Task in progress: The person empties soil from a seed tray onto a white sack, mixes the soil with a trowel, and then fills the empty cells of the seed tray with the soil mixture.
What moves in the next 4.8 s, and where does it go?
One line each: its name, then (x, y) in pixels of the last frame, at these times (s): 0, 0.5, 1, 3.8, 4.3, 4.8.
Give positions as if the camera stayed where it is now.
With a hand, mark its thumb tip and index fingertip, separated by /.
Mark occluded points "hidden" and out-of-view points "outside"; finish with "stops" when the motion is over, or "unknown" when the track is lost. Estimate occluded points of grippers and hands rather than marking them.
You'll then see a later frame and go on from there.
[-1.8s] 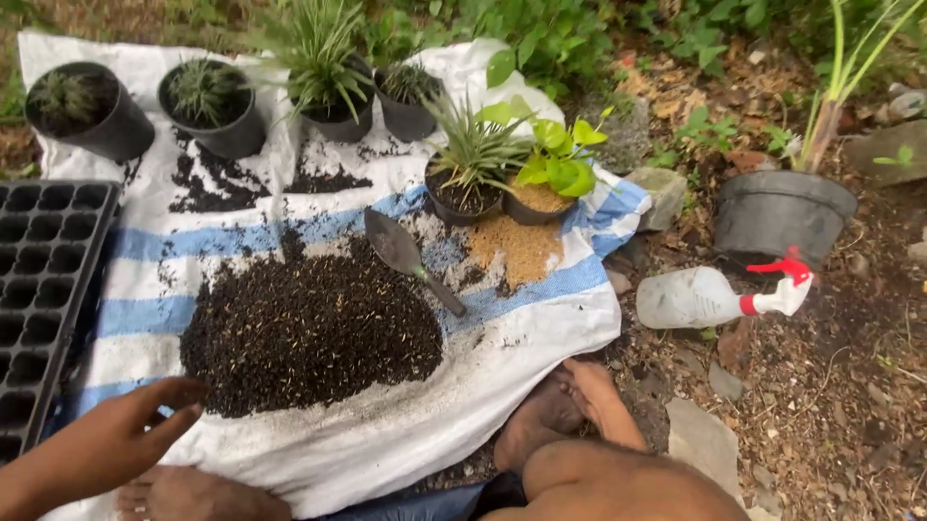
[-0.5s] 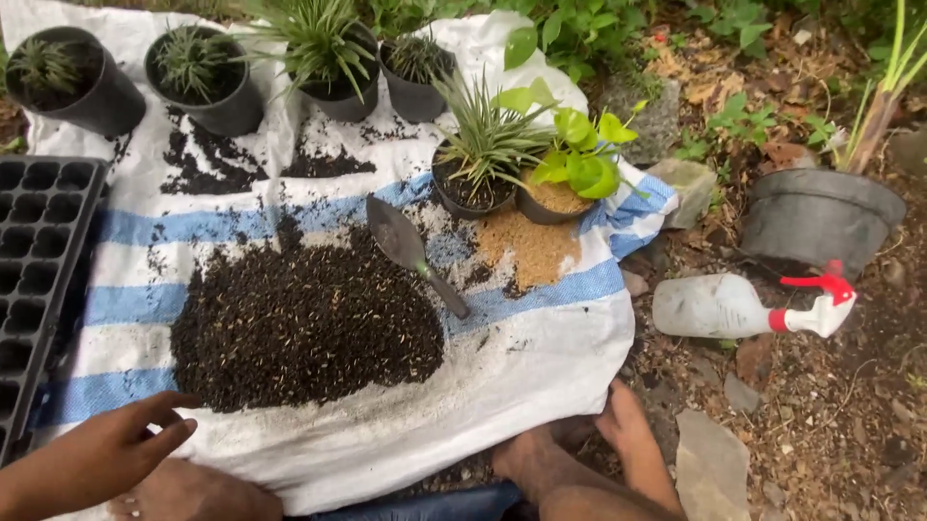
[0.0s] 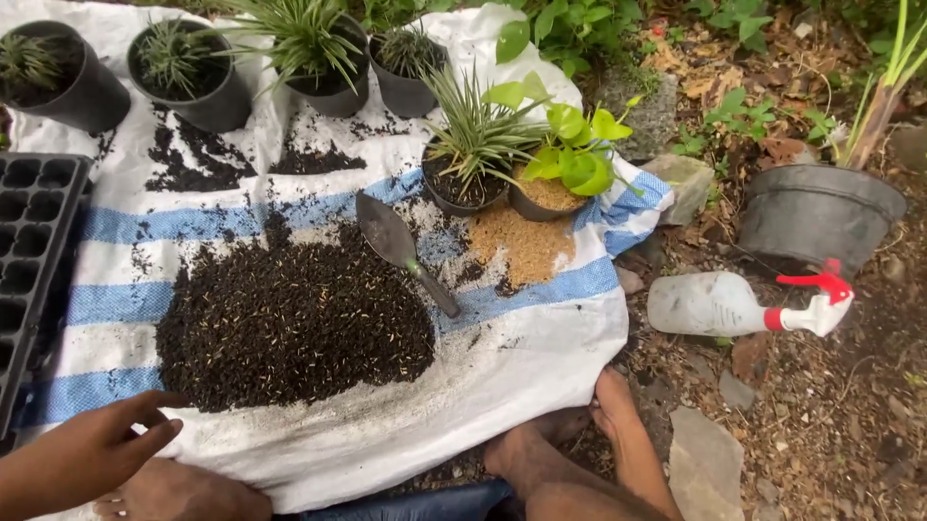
left hand: (170, 434)/(176, 414) (138, 449)/(146, 428) (156, 447)/(162, 428) (76, 462)/(120, 462) (160, 457)/(194, 449) (129, 484)/(174, 473)
right hand: (609, 367)/(597, 361) (604, 374)/(598, 374) (629, 373)/(612, 370) (561, 395)/(564, 404) unknown

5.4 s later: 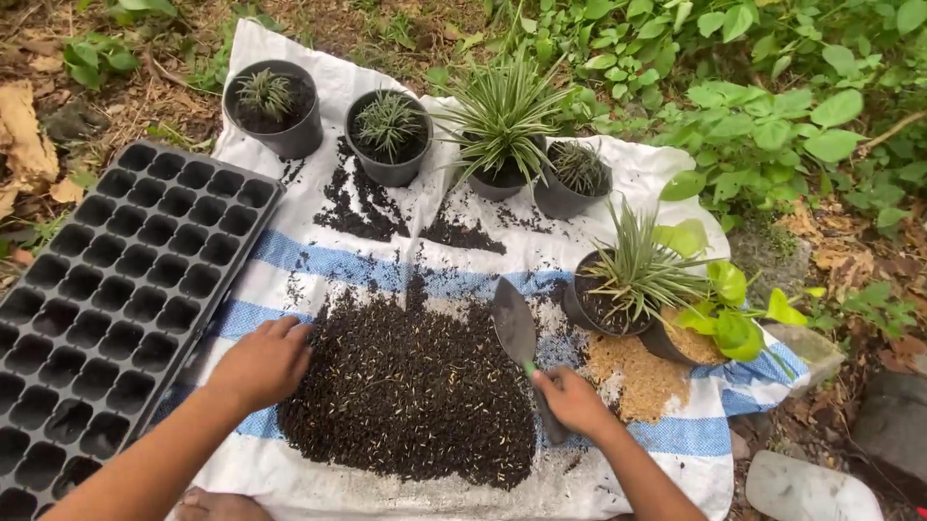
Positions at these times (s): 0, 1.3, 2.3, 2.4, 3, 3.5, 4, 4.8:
black plastic seed tray: (109, 318) (109, 318) (87, 326) (88, 329) (84, 332) (74, 333) (84, 328) (115, 347)
green-handled garden trowel: (524, 352) (491, 329) (444, 298) (446, 324) (395, 308) (331, 262) (421, 288) (556, 387)
left hand: (304, 351)/(303, 325) (270, 355)/(248, 338) (252, 336)/(247, 347) (252, 336)/(247, 346) (265, 314)/(255, 322) (264, 316)/(262, 324) (269, 338)/(261, 323) outside
right hand: (541, 375)/(544, 383) (521, 370)/(532, 366) (478, 337)/(487, 330) (491, 362)/(498, 350) (437, 338)/(447, 333) (382, 297)/(396, 290) (466, 330)/(478, 326) (577, 421)/(581, 423)

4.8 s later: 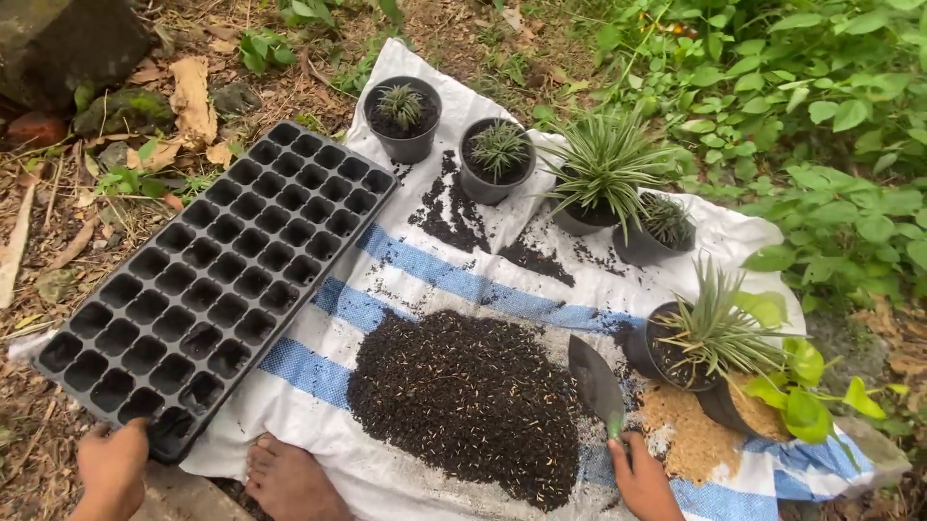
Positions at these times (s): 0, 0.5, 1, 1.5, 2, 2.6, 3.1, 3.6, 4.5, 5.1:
black plastic seed tray: (225, 278) (209, 187) (299, 138) (434, 260) (453, 261) (468, 243) (462, 255) (463, 249) (454, 235) (466, 247)
green-handled garden trowel: (605, 401) (607, 402) (615, 416) (626, 432) (617, 422) (589, 362) (547, 349) (519, 371) (498, 324) (443, 336)
left hand: (135, 418)/(120, 422) (204, 394)/(200, 388) (297, 450)/(269, 433) (216, 220)/(238, 198) (298, 239)/(307, 229) (314, 219)/(325, 214) (307, 217)/(313, 209) (308, 218)/(312, 205) (289, 175)/(302, 184) (347, 219)/(367, 250)
right hand: (614, 443)/(616, 448) (629, 438)/(624, 447) (643, 451)/(638, 465) (640, 448)/(636, 458) (637, 454)/(632, 460) (605, 400)/(612, 396) (563, 362)/(568, 368) (542, 400)/(551, 383) (513, 339)/(524, 336) (471, 362)/(478, 345)

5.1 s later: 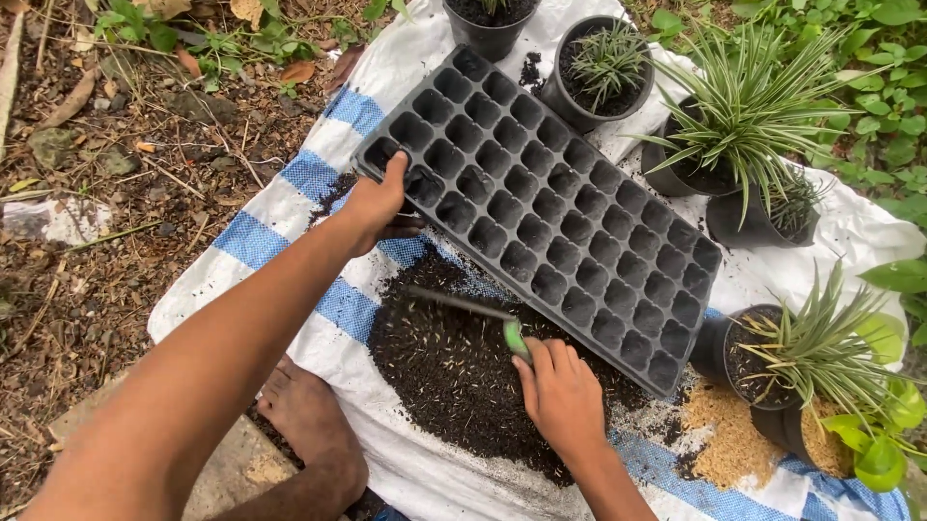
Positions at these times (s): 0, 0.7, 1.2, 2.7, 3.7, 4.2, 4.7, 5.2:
black plastic seed tray: (543, 217) (549, 210) (572, 203) (572, 209) (577, 207) (561, 207) (576, 208) (565, 212)
green-handled garden trowel: (492, 318) (534, 306) (587, 323) (610, 360) (568, 330) (551, 357) (562, 314) (497, 327)
left hand: (400, 155)/(419, 196) (400, 153)/(419, 186) (494, 177)/(457, 192) (504, 207)/(491, 231) (509, 217)/(502, 232) (484, 249)/(484, 271) (510, 224)/(522, 254) (481, 240)/(480, 257)
right hand: (519, 356)/(532, 337) (556, 352)/(562, 341) (602, 349)/(607, 344) (638, 409)/(637, 398) (586, 374)/(589, 363) (576, 403)/(588, 381) (560, 338)/(574, 324) (520, 370)/(528, 353)

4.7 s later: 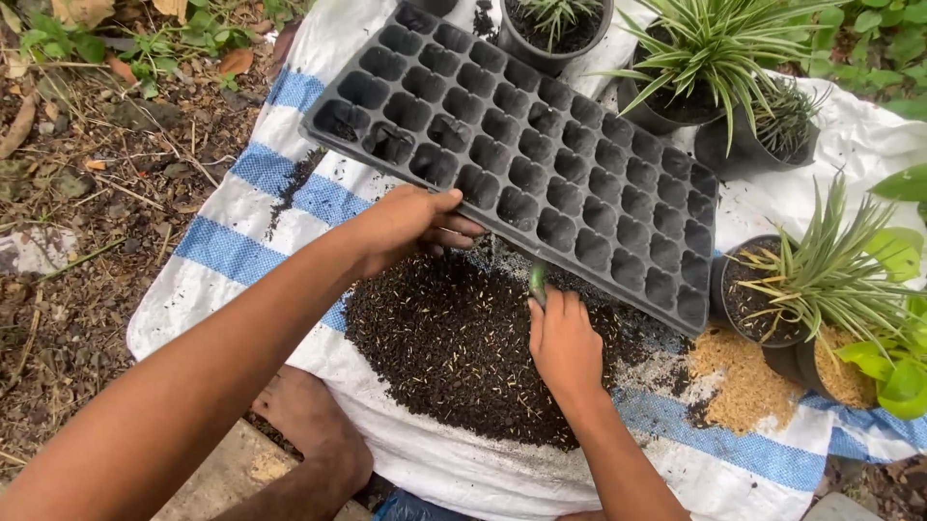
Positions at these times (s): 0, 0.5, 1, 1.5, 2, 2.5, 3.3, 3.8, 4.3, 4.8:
black plastic seed tray: (524, 166) (526, 174) (525, 175) (523, 173) (515, 172) (513, 172) (509, 173) (508, 184) (504, 196) (511, 202)
green-handled garden trowel: (535, 281) (468, 302) (479, 288) (441, 317) (587, 342) (582, 352) (614, 375) (640, 383) (645, 419) (671, 429)
left hand: (457, 193)/(476, 224) (438, 214)/(443, 233) (434, 221)/(438, 235) (436, 233)/(448, 248) (488, 250)/(498, 262) (493, 254)/(505, 273) (488, 263)/(501, 280) (485, 284)/(493, 301) (479, 298)/(486, 317) (452, 291)/(462, 313)
right hand: (534, 305)/(549, 290) (495, 342)/(503, 325) (479, 310)/(494, 299) (467, 350)/(472, 337) (614, 391)/(628, 373) (609, 400)/(616, 386) (633, 432)/(643, 421) (658, 439)/(670, 420) (678, 492)/(683, 475) (704, 503)/(699, 495)

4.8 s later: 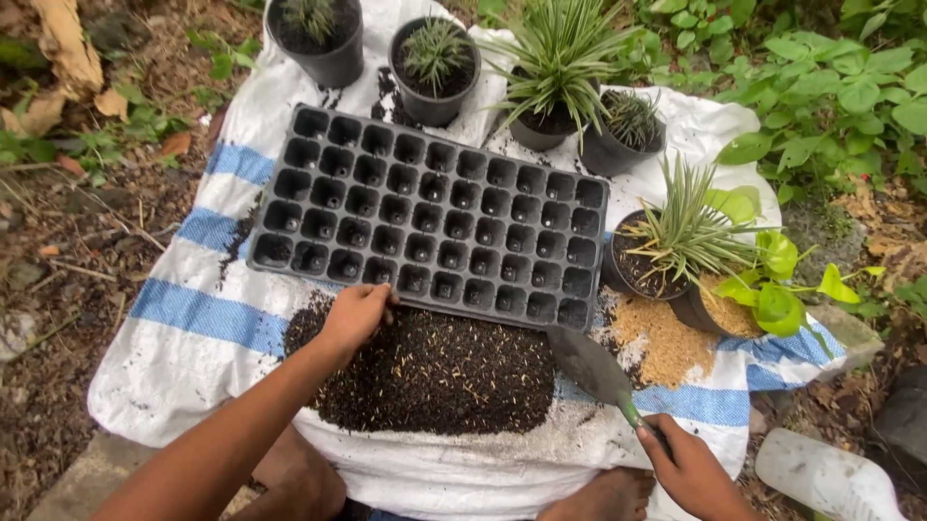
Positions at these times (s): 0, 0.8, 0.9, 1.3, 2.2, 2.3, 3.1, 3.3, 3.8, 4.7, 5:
black plastic seed tray: (430, 214) (435, 215) (435, 215) (435, 215) (435, 215) (435, 215) (435, 215) (435, 215) (435, 213) (271, 51) (233, 66)
green-handled garden trowel: (605, 381) (610, 398) (605, 392) (616, 393) (634, 394) (637, 391) (636, 394) (629, 381) (628, 375) (615, 367) (627, 373)
left hand: (383, 291)/(397, 309) (319, 373)/(287, 354) (323, 368)/(287, 350) (320, 344)/(296, 318) (404, 338)/(397, 312) (403, 329)/(400, 318) (461, 347)/(462, 328) (398, 308)/(402, 294) (362, 283)/(342, 285) (293, 242)/(298, 233) (375, 309)/(376, 302)
right hand: (643, 436)/(642, 434) (649, 437)/(662, 440) (649, 438)/(660, 440) (658, 443)/(667, 444) (682, 431)/(688, 424) (687, 427)/(697, 424) (675, 414)/(698, 422) (672, 416)/(690, 423) (668, 415)/(682, 423) (653, 413)/(663, 414) (661, 415)/(671, 414)

